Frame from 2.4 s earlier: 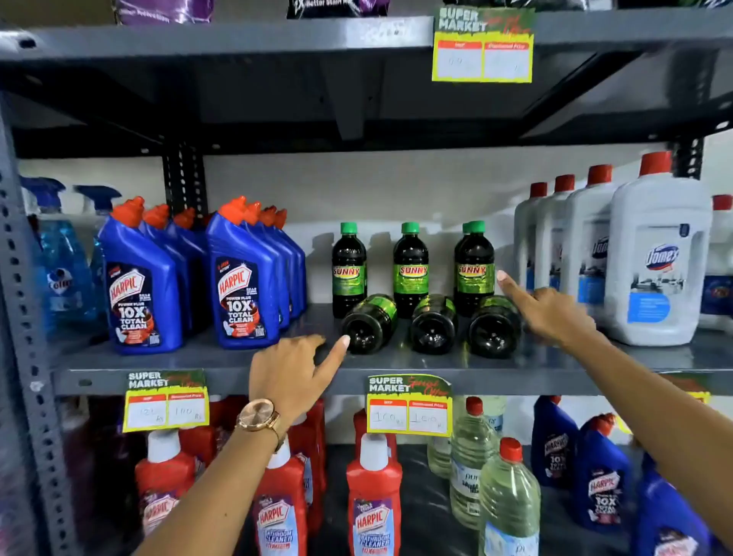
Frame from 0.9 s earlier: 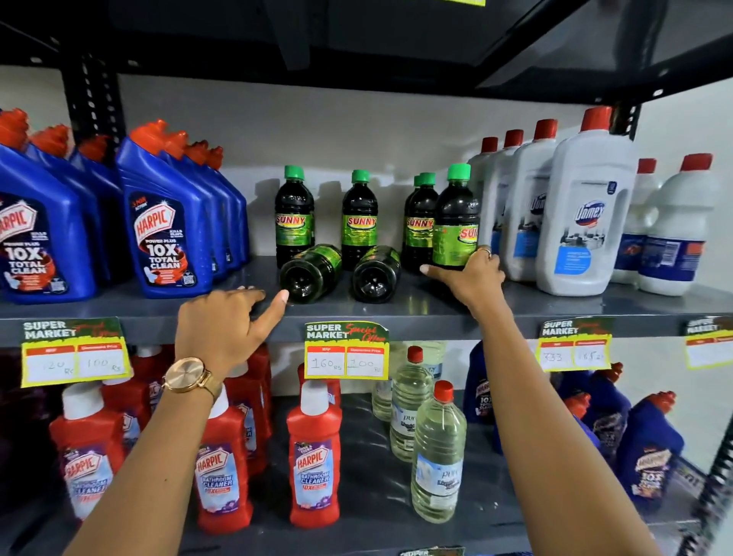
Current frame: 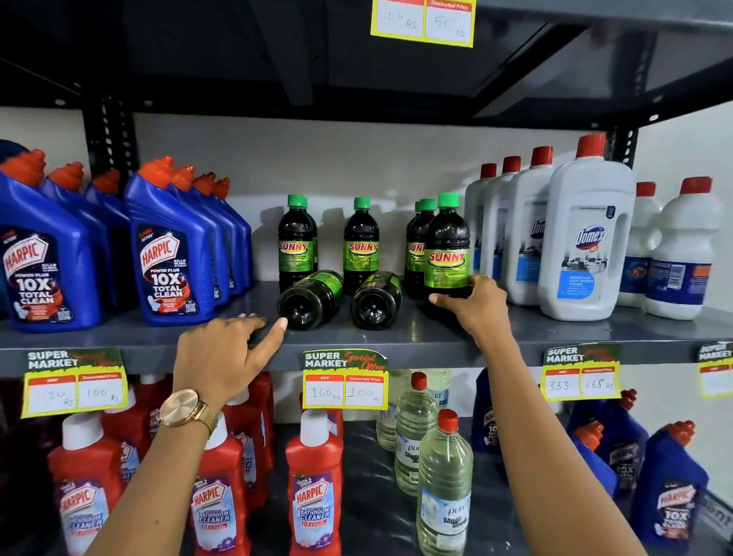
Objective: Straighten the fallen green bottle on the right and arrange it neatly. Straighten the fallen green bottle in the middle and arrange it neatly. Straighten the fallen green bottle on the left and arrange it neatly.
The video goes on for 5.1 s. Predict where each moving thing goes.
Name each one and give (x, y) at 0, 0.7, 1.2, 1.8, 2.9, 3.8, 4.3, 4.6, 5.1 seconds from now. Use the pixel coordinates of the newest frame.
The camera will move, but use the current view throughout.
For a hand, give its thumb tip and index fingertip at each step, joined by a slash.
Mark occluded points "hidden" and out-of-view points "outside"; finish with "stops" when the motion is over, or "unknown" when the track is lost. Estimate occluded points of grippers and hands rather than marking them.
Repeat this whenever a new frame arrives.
dark Sunny bottle with green cap: (376, 300) (376, 303) (369, 257) (371, 256) (366, 257) stops
dark Sunny bottle with green cap: (310, 299) (310, 299) (310, 299) (310, 299) (310, 299) (299, 267) (289, 254) (284, 253) (284, 251)
right hand: (429, 293)/(457, 287) (352, 269)/(384, 305) (339, 279)/(391, 260) (344, 273)/(393, 263) (350, 292)/(395, 280) (285, 267)/(310, 284) (272, 279)/(305, 262) (248, 283)/(298, 268) (253, 284)/(312, 260)

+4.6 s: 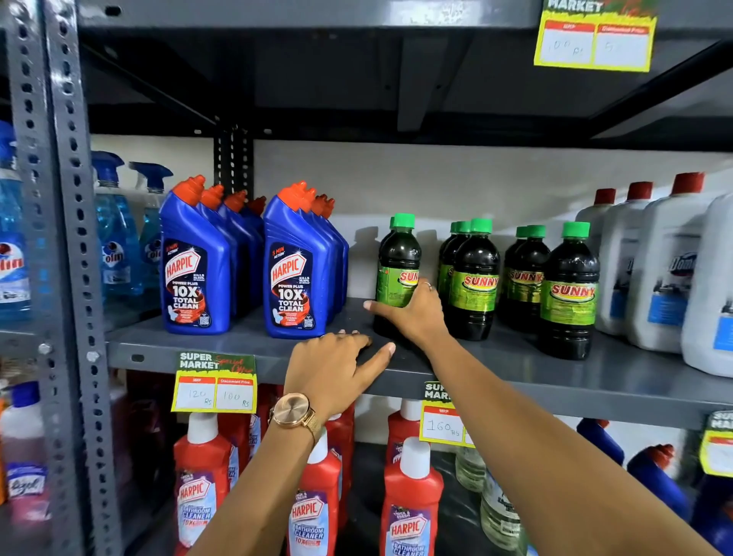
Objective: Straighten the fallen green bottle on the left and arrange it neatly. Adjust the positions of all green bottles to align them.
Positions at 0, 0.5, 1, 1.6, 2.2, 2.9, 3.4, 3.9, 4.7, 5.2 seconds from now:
dark Sunny bottle with green cap: (568, 293) (568, 293) (568, 293) (568, 293) (568, 293) (568, 293) (568, 293) (564, 291) (536, 284) (538, 284)
left hand: (392, 348)/(366, 348) (392, 344)/(367, 347) (392, 345)/(372, 341) (422, 324)/(369, 297) (416, 319)/(374, 300) (413, 319)/(373, 302) (423, 330)/(354, 288) (534, 362)/(506, 348) (532, 358)/(500, 344) (533, 358)/(501, 344)
right hand: (362, 303)/(403, 290) (364, 304)/(416, 284) (392, 316)/(411, 323) (444, 315)/(482, 306) (441, 316)/(480, 304) (441, 325)/(478, 304) (433, 327)/(482, 305) (526, 320)/(599, 309) (511, 324)/(562, 301) (513, 323)/(561, 301)

